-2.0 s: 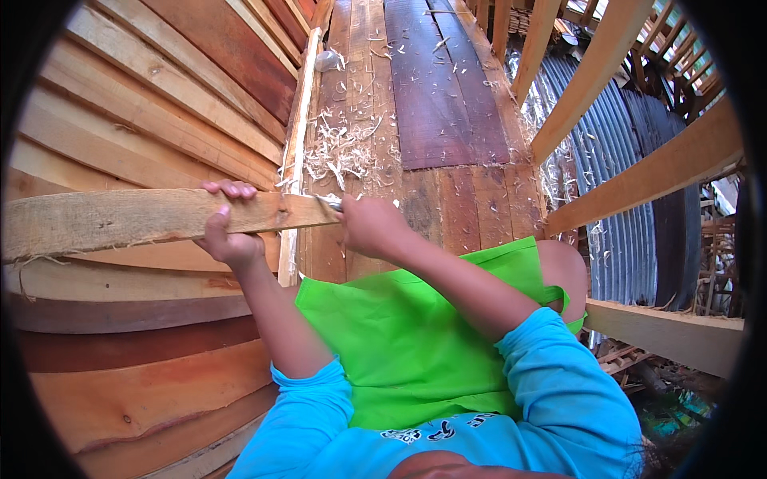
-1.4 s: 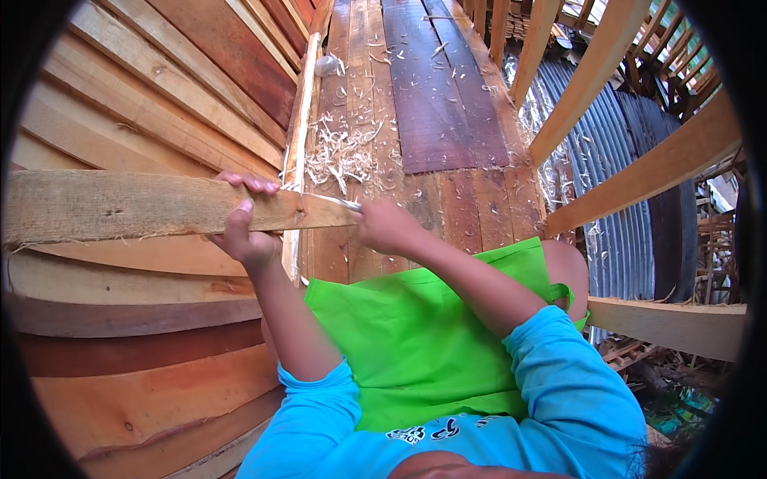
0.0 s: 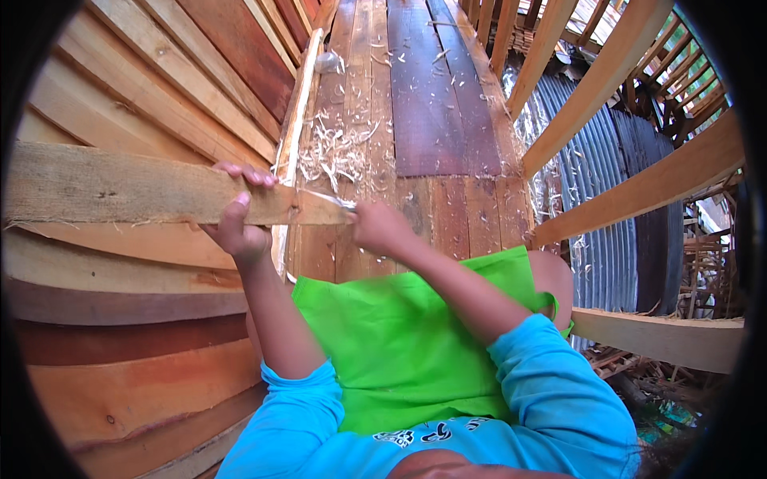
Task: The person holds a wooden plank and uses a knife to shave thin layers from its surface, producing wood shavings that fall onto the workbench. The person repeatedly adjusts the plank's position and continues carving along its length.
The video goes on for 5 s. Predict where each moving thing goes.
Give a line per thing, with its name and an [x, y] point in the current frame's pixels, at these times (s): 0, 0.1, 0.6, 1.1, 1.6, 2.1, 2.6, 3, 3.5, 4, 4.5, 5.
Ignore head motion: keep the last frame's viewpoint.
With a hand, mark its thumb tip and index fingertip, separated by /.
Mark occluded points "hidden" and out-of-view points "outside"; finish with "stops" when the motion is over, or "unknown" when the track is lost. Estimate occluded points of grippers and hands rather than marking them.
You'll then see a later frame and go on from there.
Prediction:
tapered wooden plank: [168, 192] [170, 185] [164, 186] [144, 184] [157, 190] [175, 194] [186, 194] [202, 191] [201, 190] [210, 188] [182, 186] [176, 190]
knife with a dark blade: [334, 200] [365, 209] [337, 190] [334, 197] [324, 191] [323, 194] [324, 196] [355, 196] [356, 197] [368, 206] [360, 202] [348, 199]
right hand: [366, 221]/[373, 222] [368, 221]/[376, 222] [356, 215]/[365, 219] [355, 213]/[365, 218] [355, 219]/[363, 222] [349, 216]/[360, 222] [357, 219]/[365, 222] [368, 219]/[373, 221] [365, 218]/[373, 224] [360, 224]/[369, 222] stops

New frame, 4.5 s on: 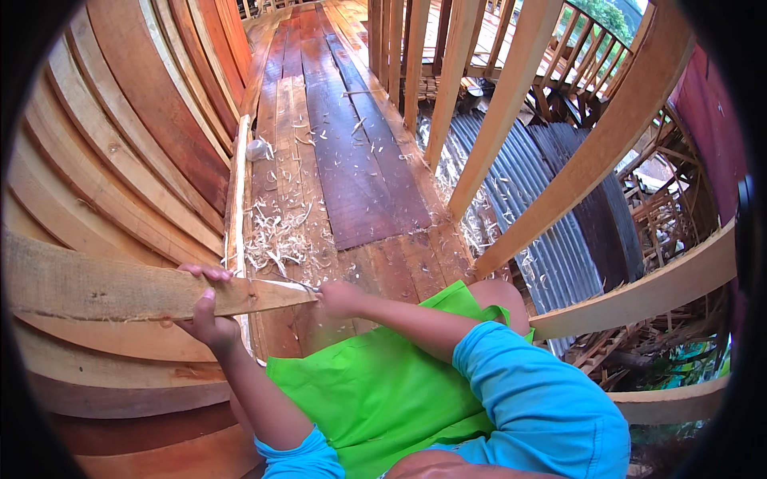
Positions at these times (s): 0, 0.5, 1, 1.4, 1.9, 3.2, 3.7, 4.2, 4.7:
tapered wooden plank: [150, 293] [145, 297] [157, 291] [164, 299] [173, 294] [179, 319] [179, 320] [157, 318] [139, 308]
knife with a dark blade: [303, 285] [292, 284] [310, 290] [310, 293] [307, 285] [300, 261] [324, 276] [350, 246] [325, 160]
left hand: [208, 296]/[193, 270] [203, 298]/[185, 274] [208, 296]/[191, 270] [200, 298]/[184, 271] [201, 297]/[188, 267] [180, 326]/[165, 290] [176, 328]/[162, 293] [183, 318]/[171, 287] [192, 306]/[179, 278]
right hand: [310, 300]/[317, 296] [306, 303]/[314, 301] [316, 305]/[322, 302] [319, 299]/[327, 298] [317, 300]/[325, 300] [311, 270]/[327, 288] [314, 266]/[334, 282] [342, 231]/[354, 252] [323, 170]/[330, 196]

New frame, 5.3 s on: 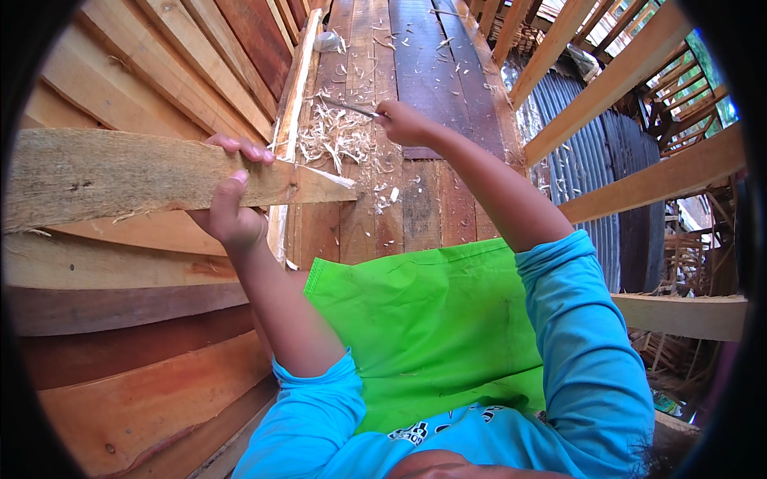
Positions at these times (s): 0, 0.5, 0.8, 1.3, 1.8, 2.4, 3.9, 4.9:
tapered wooden plank: [168, 175] [174, 194] [186, 200] [187, 207] [186, 218] [179, 226] [152, 215] [173, 213]
knife with a dark blade: [356, 109] [418, 185] [393, 150] [374, 176] [366, 146] [367, 168] [357, 205] [386, 152]
left hand: [238, 179]/[229, 141] [217, 196]/[210, 153] [203, 208]/[197, 161] [195, 218]/[187, 169] [194, 230]/[188, 182] [204, 245]/[203, 199] [201, 231]/[201, 183] [196, 231]/[194, 184]
right hand: [374, 123]/[377, 118] [427, 168]/[417, 169] [407, 133]/[400, 131] [391, 155]/[386, 152] [390, 142]/[386, 138] [391, 159]/[384, 156] [347, 217]/[354, 222] [404, 129]/[392, 127]

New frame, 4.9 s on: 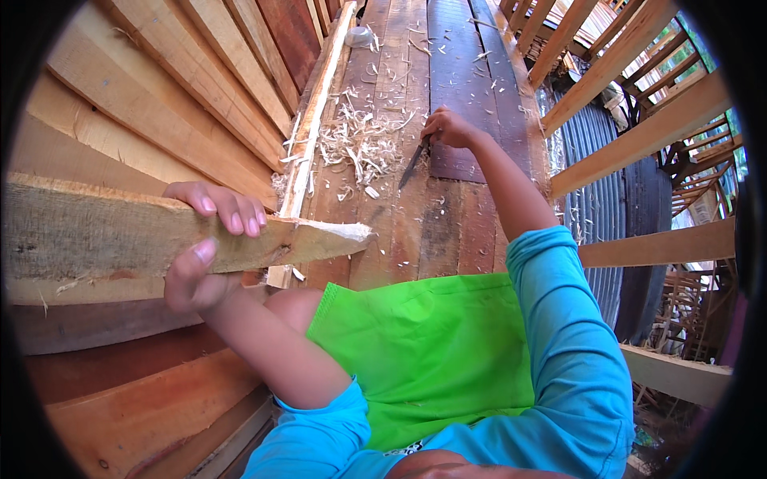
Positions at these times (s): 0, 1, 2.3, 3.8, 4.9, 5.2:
tapered wooden plank: [174, 236] [163, 241] [169, 260] [171, 250] [177, 244] [179, 243]
knife with a dark blade: [412, 163] [391, 188] [384, 214] [407, 186] [414, 171] [398, 188]
left hand: [202, 260]/[202, 201] [202, 263]/[202, 203] [185, 277]/[182, 214] [187, 262]/[182, 202] unknown
right hand: [434, 141]/[422, 138] [409, 155]/[399, 157] [414, 194]/[404, 193] [432, 161]/[423, 159] [439, 164]/[429, 159] [424, 171]/[414, 167]

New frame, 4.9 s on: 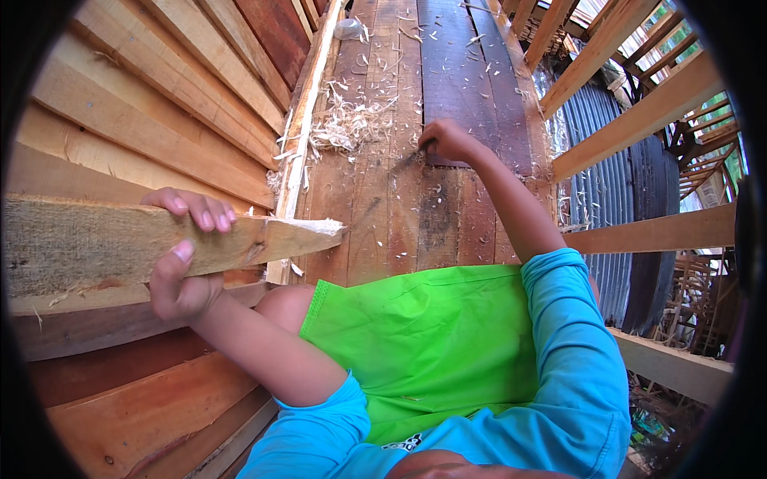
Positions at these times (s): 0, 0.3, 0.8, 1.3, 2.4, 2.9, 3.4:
knife with a dark blade: [407, 160] [392, 179] [369, 167] [342, 186] [331, 171] [348, 153] [376, 147]
right hand: [433, 152]/[422, 147] [418, 159]/[407, 156] [399, 159]/[392, 155] [372, 183]/[370, 177] [367, 175]/[365, 172] [378, 166]/[372, 159] [413, 139]/[403, 135]

